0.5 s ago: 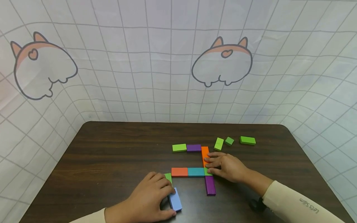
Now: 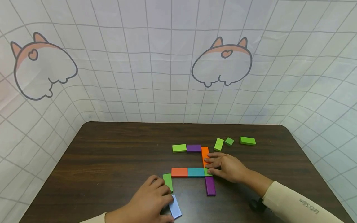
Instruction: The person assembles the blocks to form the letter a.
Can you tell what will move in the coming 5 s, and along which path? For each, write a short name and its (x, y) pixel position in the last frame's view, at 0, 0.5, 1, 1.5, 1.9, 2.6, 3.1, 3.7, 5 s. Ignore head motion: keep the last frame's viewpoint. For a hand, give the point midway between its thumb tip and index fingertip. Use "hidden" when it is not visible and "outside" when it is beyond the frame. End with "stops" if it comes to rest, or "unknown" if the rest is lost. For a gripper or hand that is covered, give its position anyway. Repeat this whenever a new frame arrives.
left hand: (174, 206) (171, 202) (174, 201) (172, 201) (171, 200) (172, 197) (172, 201) (170, 200) (171, 198)

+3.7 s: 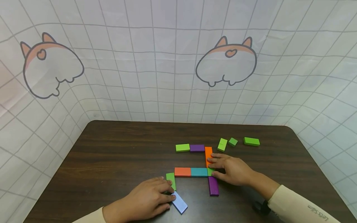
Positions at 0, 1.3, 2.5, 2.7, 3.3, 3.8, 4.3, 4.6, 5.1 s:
lime green rectangular block: (223, 145) (223, 145) (222, 148) (223, 150) (224, 159) (214, 187) (204, 205) (201, 209) (199, 210)
right hand: (208, 167) (222, 148) (220, 147) (221, 148) (219, 158) (209, 184) (199, 202) (195, 206) (193, 207)

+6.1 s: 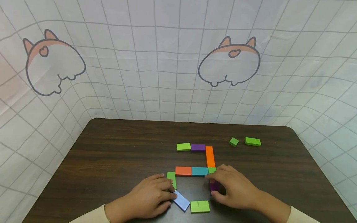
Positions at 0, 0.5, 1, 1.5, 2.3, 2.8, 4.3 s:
small green square block: (234, 142) (234, 142) (234, 142) (234, 142) (234, 142) (234, 144) (224, 186)
right hand: (207, 182) (211, 186) (202, 202) (202, 197) (231, 143) (233, 143) (222, 186)

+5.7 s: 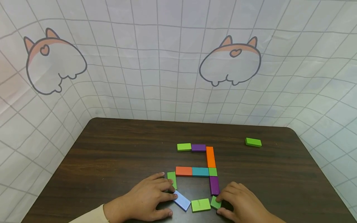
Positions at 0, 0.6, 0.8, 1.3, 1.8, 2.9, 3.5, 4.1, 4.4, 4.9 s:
green rectangular block: (253, 142) (253, 142) (253, 142) (253, 142) (253, 142) (254, 143) (250, 151) (242, 170) (239, 182) (236, 196)
right hand: (214, 205) (214, 204) (214, 204) (225, 176) (246, 146) (252, 143) (248, 152) (241, 171) (238, 182) (233, 198)

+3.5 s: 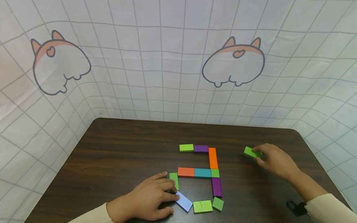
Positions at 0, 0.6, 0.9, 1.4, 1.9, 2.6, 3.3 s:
green rectangular block: (253, 153) (245, 173) (241, 184) (238, 198) (235, 207) (232, 210) (232, 209)
right hand: (251, 154) (244, 173) (240, 184) (235, 200) (232, 209) (230, 210) (229, 210)

